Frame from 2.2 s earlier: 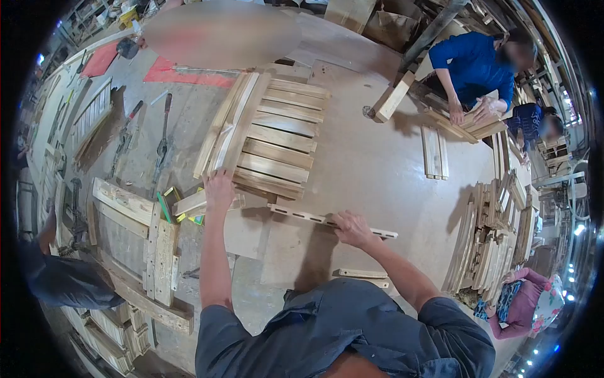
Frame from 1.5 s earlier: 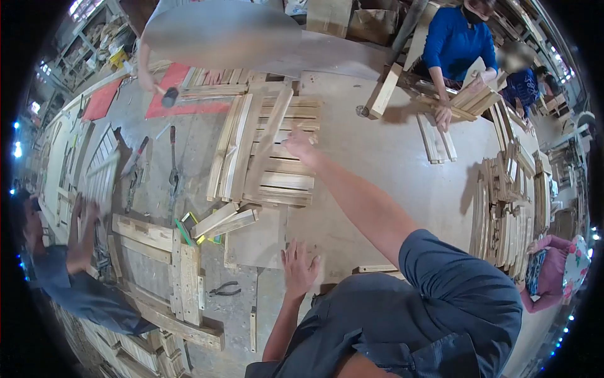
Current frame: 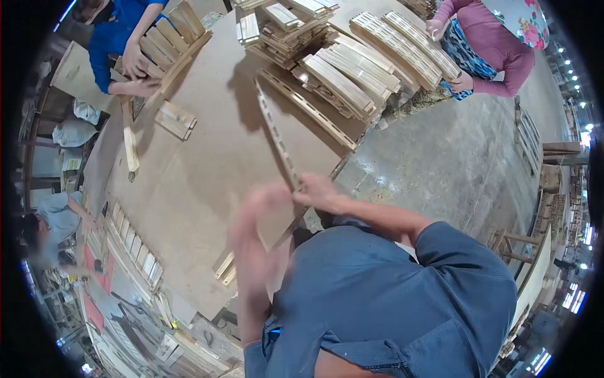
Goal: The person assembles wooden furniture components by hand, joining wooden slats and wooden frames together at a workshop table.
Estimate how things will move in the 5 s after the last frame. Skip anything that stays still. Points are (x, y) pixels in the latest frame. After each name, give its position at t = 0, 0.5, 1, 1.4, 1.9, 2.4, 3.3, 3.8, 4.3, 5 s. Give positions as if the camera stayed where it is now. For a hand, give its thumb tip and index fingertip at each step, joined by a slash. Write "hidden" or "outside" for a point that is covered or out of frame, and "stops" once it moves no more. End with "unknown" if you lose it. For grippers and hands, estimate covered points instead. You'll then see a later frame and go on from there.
long slotted wooden rail: (278, 142) (257, 151) (244, 234) (248, 246) (249, 243) (242, 252) stops
bundle of short wooden slats: (338, 85) (338, 85) (344, 80) (340, 83) (341, 84) (341, 87) (212, 206) (194, 221) stops
short flat wooden slat: hidden hidden hidden hidden hidden hidden hidden hidden (213, 210) (250, 231)
left hand: (282, 219)/(279, 191) (265, 176)/(250, 166) (221, 268)/(217, 262) (226, 276)/(222, 266) (229, 276)/(223, 265) (329, 120)/(314, 118) (212, 215)/(217, 208) (198, 234)/(186, 234) (221, 235)/(222, 233) (257, 233)/(254, 231)
right hand: (295, 194)/(302, 186) (353, 103)/(376, 79) (383, 88)/(375, 90) (375, 100)/(372, 102) (362, 99)/(368, 99) (364, 103)/(362, 108) (225, 219)/(227, 213) (211, 229)/(222, 227) (201, 210)/(190, 188) (247, 238)/(243, 231)

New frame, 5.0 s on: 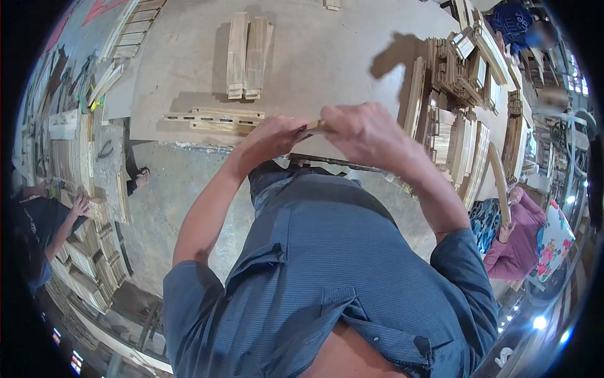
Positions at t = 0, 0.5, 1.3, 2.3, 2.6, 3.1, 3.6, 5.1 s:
short flat wooden slat: (317, 127) (331, 134) stops
short flat wooden slat: hidden (238, 47) (301, 99) (295, 127) (288, 130) (309, 131) stops
short flat wooden slat: hidden hidden hidden hidden hidden (266, 54) (274, 81) (285, 129)
left hand: (305, 133)/(305, 128) (243, 70)/(227, 71) (283, 122)/(281, 110) (292, 133)/(288, 129) (283, 132)/(283, 128) (264, 112)/(253, 98) (246, 109)/(249, 98) (264, 105)/(251, 96)
right hand: (329, 131)/(336, 124) (328, 129)/(321, 92) (307, 85)/(298, 71) (295, 124)/(287, 124) (277, 128)/(280, 126) (252, 33)/(253, 14) (246, 72)/(243, 63) (250, 45)/(255, 24)

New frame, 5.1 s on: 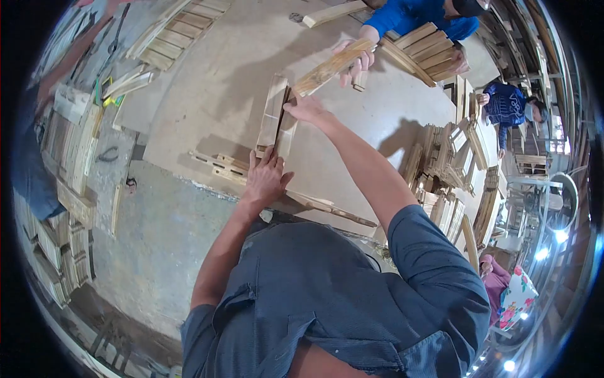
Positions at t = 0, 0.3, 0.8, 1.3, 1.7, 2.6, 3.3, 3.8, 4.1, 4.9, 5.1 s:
short flat wooden slat: (287, 128) (293, 134) (291, 168) (275, 184) (278, 186) (284, 190) stops
short flat wooden slat: hidden hidden (291, 120) (291, 120) (291, 120) (287, 124) (292, 137) (282, 153) (268, 157) (263, 172) (251, 181)
left hand: (291, 174)/(279, 161) (274, 176)/(267, 159) (279, 190)/(285, 181) (272, 190)/(284, 178) (273, 189)/(277, 182) (275, 166)/(276, 153) (266, 161)/(265, 152) (279, 167)/(278, 154) (263, 174)/(256, 154) (255, 188)/(265, 177) (250, 187)/(255, 178)
right hand: (284, 108)/(292, 87) (297, 116)/(299, 100) (292, 179)/(288, 161) (289, 191)/(276, 186) (290, 192)/(276, 186) (290, 102)/(290, 87) (300, 123)/(301, 115) (289, 152)/(291, 142) (281, 160)/(289, 149) (271, 175)/(269, 162) (259, 191)/(262, 182)

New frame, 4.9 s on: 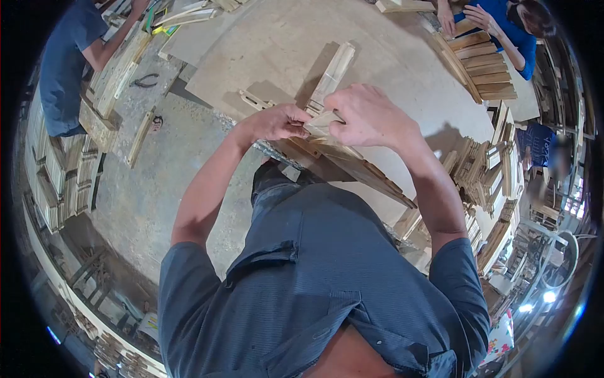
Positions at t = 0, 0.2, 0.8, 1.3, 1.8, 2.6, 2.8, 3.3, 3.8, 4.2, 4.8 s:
short flat wooden slat: (323, 123) (305, 130) stops
short flat wooden slat: hidden hidden (332, 78) (310, 57) (299, 110) (282, 112) stops
short flat wooden slat: hidden hidden hidden hidden hidden (332, 79) (325, 58) (284, 71) (256, 95) (263, 100) (263, 100)
short flat wooden slat: hidden hidden hidden hidden hidden hidden hidden hidden (278, 45) (310, 77) (236, 31)
left hand: (308, 139)/(320, 130) (299, 138)/(306, 131) (264, 120)/(267, 109) (291, 88)/(290, 90) (273, 118)/(290, 111) (268, 104)/(271, 94) (279, 79)/(280, 61) (267, 96)/(276, 90) (258, 110)/(266, 102) (235, 102)/(245, 89) (255, 69)/(264, 65)
right hand: (339, 123)/(339, 112) (321, 136)/(325, 129) (330, 57)/(351, 47) (296, 46)/(313, 31) (311, 100)/(317, 100) (333, 56)/(348, 51) (322, 38)/(330, 35) (280, 58)/(289, 48) (252, 93)/(255, 88) (315, 58)/(334, 47) (247, 27)/(265, 4)

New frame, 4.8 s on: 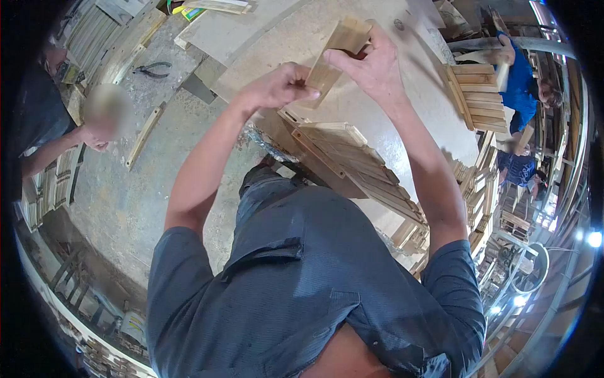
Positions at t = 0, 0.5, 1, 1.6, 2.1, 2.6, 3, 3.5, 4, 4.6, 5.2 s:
long slotted wooden rail: (323, 151) (323, 151) (322, 145) (317, 91) outside outside stops
long slotted wooden rail: (432, 205) (432, 205) (432, 205) (432, 205) (432, 205) (432, 205) (432, 203) (409, 98) outside outside outside
short flat wooden slat: (396, 205) (396, 205) (396, 205) (391, 147) outside outside stops
short flat wooden slat: (386, 195) (386, 195) (386, 195) (377, 140) outside outside stops
short flat wooden slat: (376, 183) (376, 183) (376, 183) (360, 135) (348, 2) outside stops
short flat wooden slat: (365, 172) (365, 172) (365, 172) (346, 128) (337, 6) outside stops
short flat wooden slat: (354, 160) (354, 160) (354, 160) (330, 118) (324, 12) (326, 4) stops
short flat wooden slat: (343, 147) (343, 147) (343, 147) (312, 108) (312, 20) (316, 12) stops
short flat wooden slat: (330, 133) (330, 133) (330, 133) (294, 98) (300, 29) (306, 20) stops
short flat wooden slat: (334, 60) (317, 115) (324, 130) (273, 87) (285, 40) (286, 27) stops
left hand: (318, 94)/(320, 87) (304, 122)/(312, 115) (281, 131)/(292, 118) (253, 77)/(267, 60) (246, 19)/(256, 6) (297, 96)/(305, 75) (313, 108)/(321, 81) (317, 107)/(321, 79) (316, 104)/(317, 79) (316, 106)/(318, 79) (349, 107)/(346, 86)
right hand: (333, 53)/(355, 34) (336, 94)/(342, 86) (338, 146)/(361, 75) (407, 162)/(411, 154) (366, 26)/(368, 21) (391, 183)/(402, 182) (408, 225)/(420, 228) (396, 140)/(397, 131) (306, 14)/(312, 14) (382, 176)/(397, 176) (384, 196)/(402, 192)

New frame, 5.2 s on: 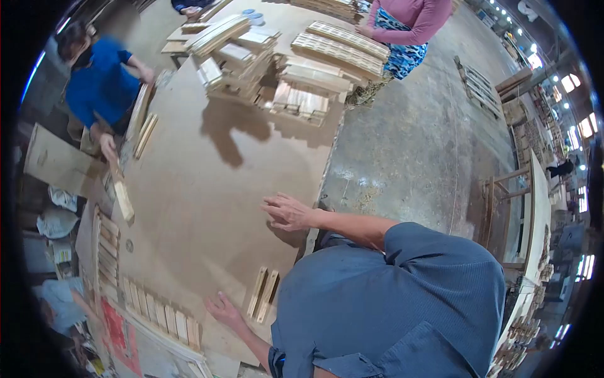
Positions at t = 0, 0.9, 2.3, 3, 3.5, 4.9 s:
bundle of slotted wooden rails: (337, 56) (341, 42) (371, 60) (235, 151) stops
left hand: (219, 294)/(206, 298) (288, 195)/(263, 193) (301, 191)/(277, 197) (264, 257)/(249, 258) (242, 234)/(232, 231) (190, 253)/(192, 252)
right hand: (274, 227)/(262, 207) (360, 74)/(361, 46) (387, 71)/(372, 56) (254, 169)/(238, 136) (296, 176)/(296, 153) (304, 195)/(295, 187)

